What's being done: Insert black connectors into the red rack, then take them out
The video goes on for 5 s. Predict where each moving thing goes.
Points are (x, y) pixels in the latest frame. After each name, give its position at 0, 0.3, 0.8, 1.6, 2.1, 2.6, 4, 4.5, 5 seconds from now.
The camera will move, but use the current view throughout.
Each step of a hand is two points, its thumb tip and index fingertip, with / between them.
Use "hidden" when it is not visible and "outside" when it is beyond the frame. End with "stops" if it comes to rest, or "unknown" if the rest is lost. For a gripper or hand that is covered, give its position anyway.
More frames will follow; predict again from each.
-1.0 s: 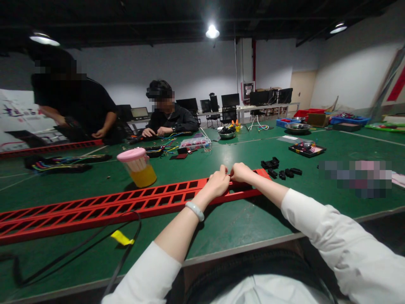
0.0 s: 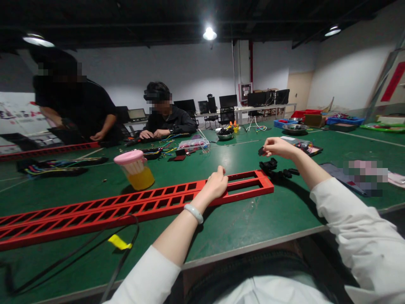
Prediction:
black connector: (262, 152) (271, 163) (268, 165) (273, 161) (273, 161) (273, 161) (273, 161) (273, 161) hidden
black connector: hidden hidden hidden hidden hidden (289, 168) (291, 168) (290, 149) hidden
right hand: (264, 150)/(263, 150) (275, 163)/(276, 163) (271, 169)/(272, 168) (283, 178)/(278, 169) (282, 178)/(275, 167) (293, 175)/(284, 168) (293, 170)/(286, 166) (289, 155)/(288, 152) (262, 165)/(263, 159)

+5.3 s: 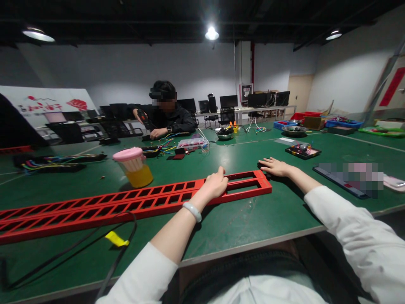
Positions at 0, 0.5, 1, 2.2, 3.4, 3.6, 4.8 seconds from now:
right hand: (262, 169)/(260, 162) (261, 166)/(264, 159) (263, 168)/(262, 160) (266, 169)/(257, 170) (230, 183)/(222, 176) (230, 183)/(221, 177) (231, 183)/(223, 179)

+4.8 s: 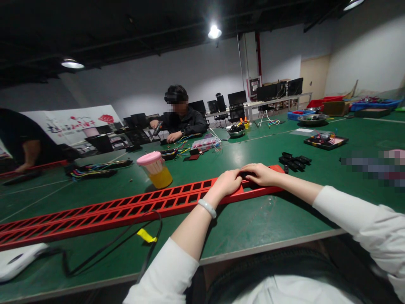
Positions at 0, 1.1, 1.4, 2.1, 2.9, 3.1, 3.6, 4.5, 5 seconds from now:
right hand: (247, 178)/(239, 175) (248, 177)/(239, 175) (249, 177)/(240, 175) (247, 177)/(242, 179) (249, 177)/(242, 178) (258, 169)/(248, 168) (285, 159)/(276, 155) (286, 163)/(276, 159) (287, 164)/(276, 158)

